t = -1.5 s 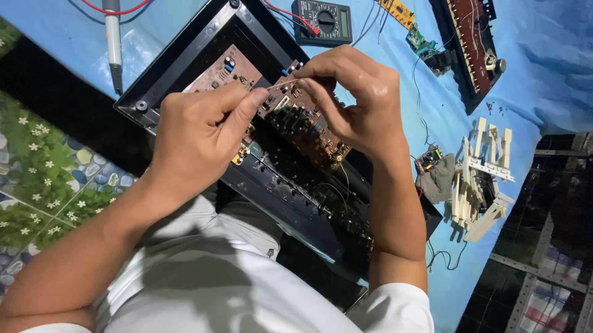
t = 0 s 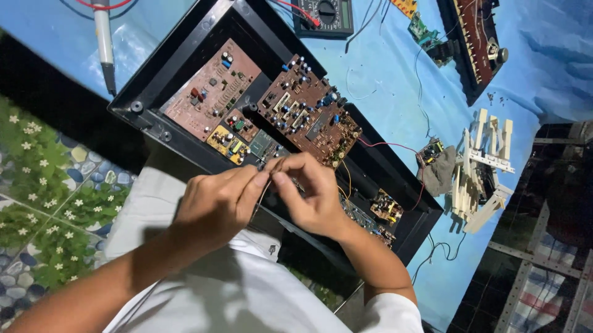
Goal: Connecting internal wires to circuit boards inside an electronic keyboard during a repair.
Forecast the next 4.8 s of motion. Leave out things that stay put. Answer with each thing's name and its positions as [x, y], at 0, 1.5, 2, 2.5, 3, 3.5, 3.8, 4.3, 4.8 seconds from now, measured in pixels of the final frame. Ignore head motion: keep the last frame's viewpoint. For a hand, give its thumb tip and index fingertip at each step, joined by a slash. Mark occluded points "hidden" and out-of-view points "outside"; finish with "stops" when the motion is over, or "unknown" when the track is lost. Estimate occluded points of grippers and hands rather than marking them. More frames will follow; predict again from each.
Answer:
thin pinkish-brown wire: [267, 183] [285, 81] [280, 47] [269, 50] [265, 36] [279, 47] [270, 37] [263, 49] [258, 54]
left hand: [263, 171]/[253, 191] [250, 79]/[254, 63] [252, 47]/[242, 63] [241, 58]/[233, 76] [234, 58]/[229, 79] [275, 90]/[262, 88] [246, 50]/[230, 2] [266, 48]/[259, 28] [243, 14]/[256, 28]
right hand: [274, 176]/[272, 175] [320, 91]/[321, 86] [305, 74]/[303, 67] [282, 71]/[280, 69] [281, 36]/[292, 44] [272, 60]/[266, 57] [273, 68]/[265, 63] [270, 80]/[264, 72] [272, 87]/[270, 85]

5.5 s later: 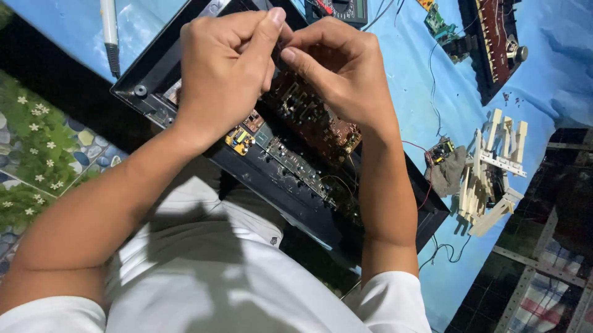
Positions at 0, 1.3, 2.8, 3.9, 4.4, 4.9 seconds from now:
thin pinkish-brown wire: [281, 41] [280, 36] [295, 39] [287, 33] stops
left hand: [277, 16]/[292, 48] [234, 72]/[239, 62] [257, 136]/[266, 120] [262, 134]/[266, 115] [261, 133]/[265, 112] [259, 130]/[265, 109]
right hand: [287, 56]/[289, 53] [281, 51]/[282, 54] [280, 75]/[284, 64] stops

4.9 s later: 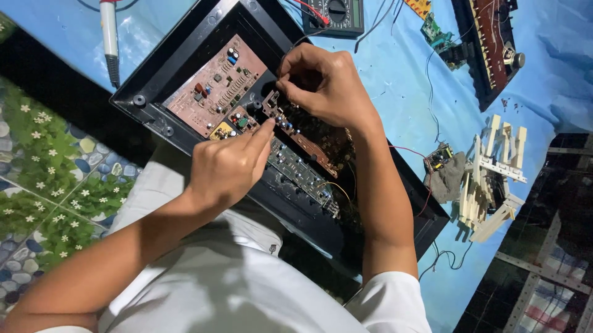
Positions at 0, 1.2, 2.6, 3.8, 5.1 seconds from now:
thin pinkish-brown wire: [293, 45] [300, 43] [284, 57] [257, 60] [257, 44]
left hand: [262, 138]/[267, 117] [283, 57]/[278, 66] [229, 80]/[232, 76] [246, 36]/[250, 7] [234, 44]/[242, 34]
right hand: [280, 84]/[283, 76] [286, 84]/[287, 72] [290, 32]/outside [265, 56]/[275, 20] [266, 58]/[268, 55]

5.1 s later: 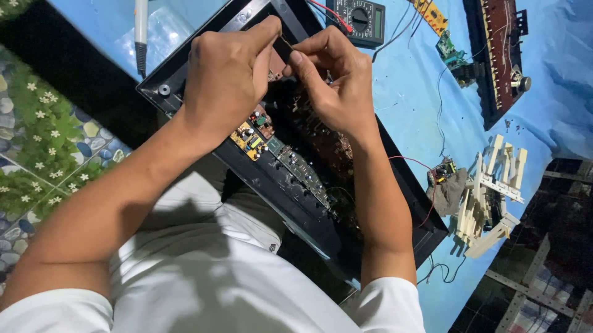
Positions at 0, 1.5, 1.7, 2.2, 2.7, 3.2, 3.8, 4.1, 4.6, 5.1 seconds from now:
thin pinkish-brown wire: [286, 43] [288, 73] [287, 73] [284, 71] [281, 74] [281, 77] [280, 74] [283, 65] [273, 52] [271, 54]
left hand: [264, 41]/[273, 33] [221, 89]/[220, 82] [219, 93]/[213, 91] [217, 100]/[219, 89] [211, 103]/[211, 97] [259, 85]/[265, 80] [259, 82]/[270, 73] [228, 77]/[237, 60] [218, 82]/[219, 66] [228, 82]/[234, 51]
right hand: [294, 58]/[296, 56] [296, 71]/[302, 64] [296, 71]/[301, 63] [293, 77]/[289, 61] [293, 79]/[288, 66] [292, 77]/[293, 72] [291, 74]/[293, 73] [297, 65]/[297, 67] [281, 52]/[285, 47] [278, 52]/[284, 46]

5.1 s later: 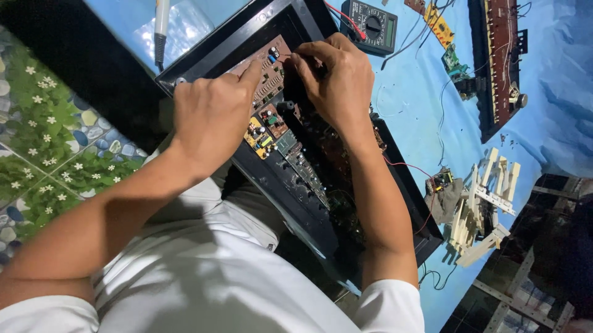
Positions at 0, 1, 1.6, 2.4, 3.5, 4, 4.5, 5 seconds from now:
thin pinkish-brown wire: [289, 56] [288, 57] [287, 57] [286, 58] [283, 60] [281, 56] [288, 58] [308, 66]
left hand: [245, 82]/[253, 52] [250, 85]/[257, 50] [252, 89]/[265, 51] [266, 100]/[261, 56] [261, 85]/[262, 65] [260, 86]/[270, 50] [261, 87]/[270, 52] [259, 113]/[278, 69]
right hand: [296, 55]/[303, 50] [294, 54]/[304, 52] [292, 54]/[304, 51] [293, 59]/[297, 53] [291, 65]/[290, 57] [291, 63]/[288, 55] [297, 60]/[303, 49] [324, 86]/[326, 84]

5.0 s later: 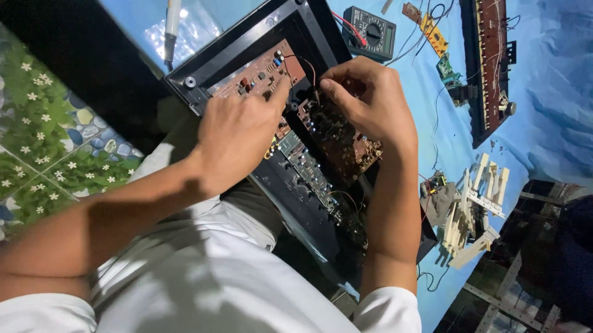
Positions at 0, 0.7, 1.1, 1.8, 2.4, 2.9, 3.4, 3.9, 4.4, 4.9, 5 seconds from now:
thin pinkish-brown wire: [310, 65] [310, 63] [313, 61] [307, 64] [308, 62] [305, 61] [307, 56] [302, 58] stops
left hand: [261, 111]/[280, 67] [204, 115]/[202, 105] [211, 133]/[217, 121] [287, 143]/[296, 125] [272, 145]/[281, 132] [295, 84]/[307, 61] [297, 70]/[295, 75] [285, 69]/[291, 71] [285, 70]/[294, 70] stops
right hand: [326, 85]/[328, 83] [334, 96]/[331, 90] [333, 84]/[332, 77] [311, 87]/[315, 88] [320, 90]/[321, 85] [320, 92]/[322, 89] [321, 90]/[327, 87] [321, 87]/[330, 79] [325, 77]/[330, 72] [321, 81]/[326, 66] [322, 77]/[323, 69]

